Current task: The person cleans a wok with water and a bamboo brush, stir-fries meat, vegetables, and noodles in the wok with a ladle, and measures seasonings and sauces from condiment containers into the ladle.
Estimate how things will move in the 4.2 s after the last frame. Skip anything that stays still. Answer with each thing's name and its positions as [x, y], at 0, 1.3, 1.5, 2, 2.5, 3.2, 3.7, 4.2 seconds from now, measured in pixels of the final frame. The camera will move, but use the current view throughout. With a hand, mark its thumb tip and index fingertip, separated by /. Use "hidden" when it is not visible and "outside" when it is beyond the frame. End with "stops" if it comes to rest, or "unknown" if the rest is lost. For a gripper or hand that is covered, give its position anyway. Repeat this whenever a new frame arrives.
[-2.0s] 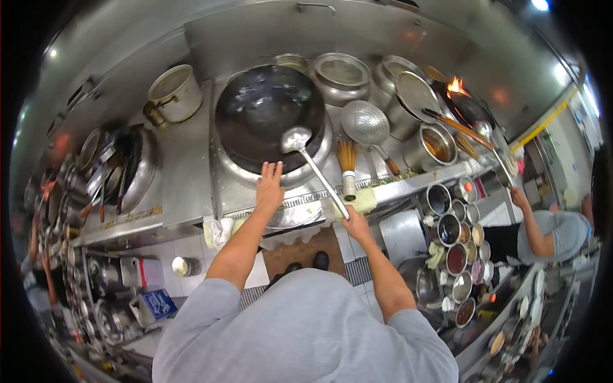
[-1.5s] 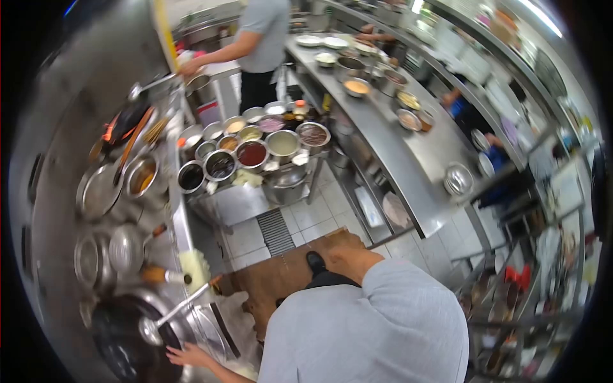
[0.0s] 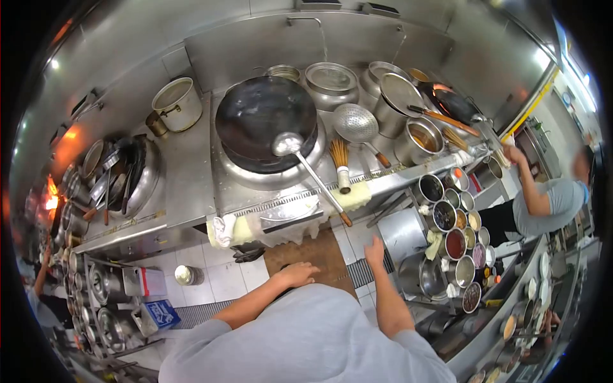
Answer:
black wok: [265, 119] [275, 127] [271, 122] [268, 126] [268, 125] [268, 118] [258, 118] [256, 112]
long steel ladle: [308, 170] [364, 146] [343, 129] [339, 120] [352, 136] [369, 158] stops
bamboo wok brush: [341, 165] [341, 165] [341, 165] [341, 165] [341, 165] [339, 159] [268, 138] [284, 121]
left hand: [314, 280]/[319, 268] [288, 160]/[281, 167] [281, 158]/[275, 160] [240, 155]/[250, 155] [226, 139]/[231, 151] [249, 151]/[257, 156] [230, 150]/[237, 159] [241, 148]/[242, 160]
right hand: [364, 244]/[371, 234] [367, 200]/[370, 193] [351, 188]/[351, 181] [344, 173]/[346, 170] [346, 182]/[355, 172] [338, 175]/[351, 162] [295, 155]/[296, 131] [268, 137]/[277, 133]

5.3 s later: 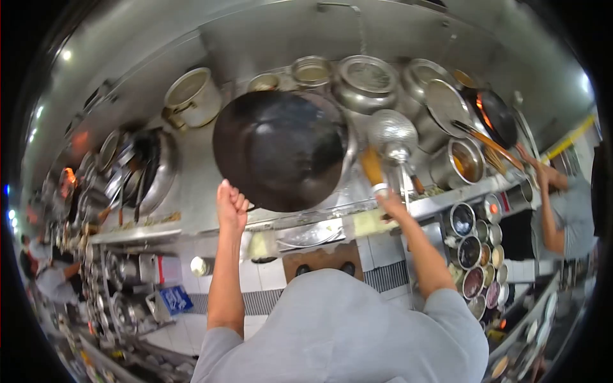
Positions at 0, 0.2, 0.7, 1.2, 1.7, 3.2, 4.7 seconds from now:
black wok: [279, 150] [288, 142] [294, 132] stops
long steel ladle: [403, 182] [403, 182] [409, 159] [408, 142] [488, 195] [481, 191] [307, 166]
bamboo wok brush: [375, 174] [363, 188] stops
left hand: [224, 178]/[229, 190] [252, 181]/[259, 190] [289, 184]/[287, 177] [309, 203]/[305, 204] [309, 195]/[304, 185] [303, 209]/[305, 185] [319, 232]/[310, 216]
right hand: [375, 193]/[389, 184] [368, 205]/[380, 198] [396, 196]/[399, 197] [399, 214]/[402, 210] [473, 244]/[475, 235] [486, 211]/[486, 216] [416, 254]/[416, 243]

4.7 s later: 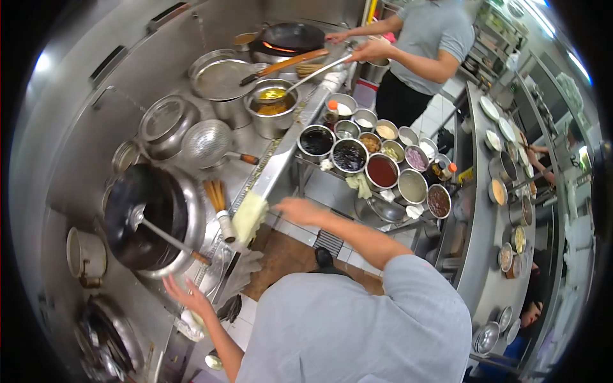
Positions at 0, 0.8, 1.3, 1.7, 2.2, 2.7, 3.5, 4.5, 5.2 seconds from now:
handful of red onion pieces: hidden [413, 158] [336, 155] [193, 161] [124, 226] hidden hidden hidden hidden
small steel bowl: [506, 258] [506, 258] [506, 258] [506, 258] [506, 258] [506, 258] [501, 264] [118, 245] [185, 223]
sliced meat pieces: [506, 258] [506, 258] [506, 258] [506, 258] [506, 258] [506, 258] [499, 263] hidden [153, 221]
left hand: [188, 276]/[171, 272] [253, 321]/[248, 318] [268, 323]/[263, 320] [252, 328]/[247, 325] [266, 357]/[267, 355] [274, 304]/[274, 301] [276, 330]/[275, 324] [262, 371]/[259, 369] [247, 343]/[244, 338]
right hand: [288, 212]/[279, 205] [413, 154]/[414, 152] [411, 133]/[411, 131] [193, 154]/[192, 150] [135, 231]/[126, 222] [419, 283]/[424, 274] [492, 268]/[495, 268] [127, 237]/[130, 249] [205, 244]/[209, 234]

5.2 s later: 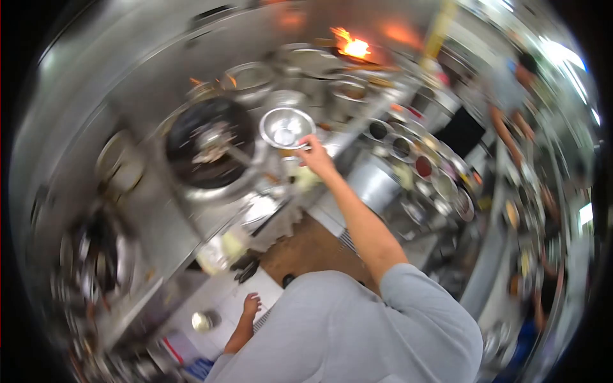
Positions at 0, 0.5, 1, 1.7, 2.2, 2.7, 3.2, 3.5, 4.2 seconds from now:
long steel ladle: [235, 153] [235, 153] [235, 153] [235, 153] [245, 152] [235, 146] [259, 137] [252, 152] [316, 138]
small steel bowl: [287, 128] [508, 280] [507, 305] hidden hidden hidden hidden hidden hidden
left hand: [260, 295]/[258, 290] [320, 261]/[321, 257] [369, 254]/[370, 249] [279, 285]/[275, 279] [246, 276]/[243, 268] [244, 225]/[241, 215] [235, 185]/[226, 169] [235, 184]/[226, 167] [251, 180]/[242, 159]
right hand: [297, 149]/[303, 144] [492, 283]/[493, 285] [487, 307]/[490, 308] [285, 184]/[283, 162] [291, 169]/[280, 153] [249, 163]/[248, 152] [284, 167]/[278, 145] [295, 173]/[285, 152] [359, 128]/[363, 124]

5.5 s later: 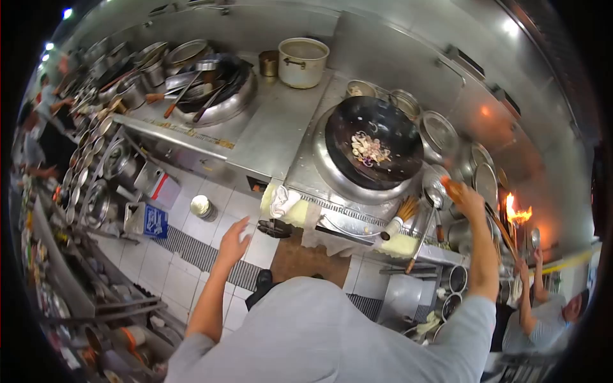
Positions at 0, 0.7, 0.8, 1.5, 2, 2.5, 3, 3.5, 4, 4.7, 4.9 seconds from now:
long steel ladle: [427, 225] [427, 225] [427, 225] [427, 225] [427, 225] [446, 198] [419, 93] [328, 61] [300, 53] [327, 43] [358, 91]
orange-capped bottle: [454, 190] [426, 201] [432, 215] [500, 287] [483, 282] stops
left hand: [250, 235]/[248, 217] [227, 290]/[227, 283] [235, 283]/[236, 276] [284, 288]/[286, 279] [263, 315]/[259, 307] [231, 309]/[230, 303] [193, 277]/[193, 270] [187, 254]/[189, 249] [153, 189]/[153, 185] [173, 94]/[176, 89] [203, 91]/[207, 88]
right hand: [458, 199]/[461, 185] [418, 208]/[430, 203] [424, 213]/[433, 205] [496, 279]/[503, 285] [459, 266]/[462, 268] [429, 230]/[429, 234] [388, 122]/[392, 120] [313, 56]/[314, 60] [289, 48]/[290, 49] [318, 30]/[317, 33] [349, 78]/[351, 81]

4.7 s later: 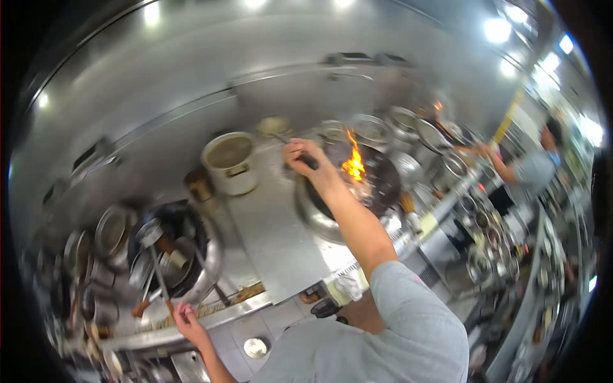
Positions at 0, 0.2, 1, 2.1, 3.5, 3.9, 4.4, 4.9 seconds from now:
long steel ladle: [285, 141] [339, 164] [400, 145] [244, 156] [349, 174] [392, 183] [389, 205] [390, 191]
left hand: [187, 307]/[182, 299] [221, 281]/[219, 274] [312, 268]/[313, 262] [178, 280]/[179, 277] [254, 272]/[254, 267] [360, 282]/[362, 275] [366, 311]/[368, 306] [411, 291]/[412, 287]
right hand: [299, 140]/[300, 143] [345, 165]/[350, 166] [407, 164]/[408, 164] [243, 153]/[246, 155] [356, 178]/[358, 181] [400, 198]/[402, 187] [412, 215]/[410, 214] [410, 206]/[409, 191]

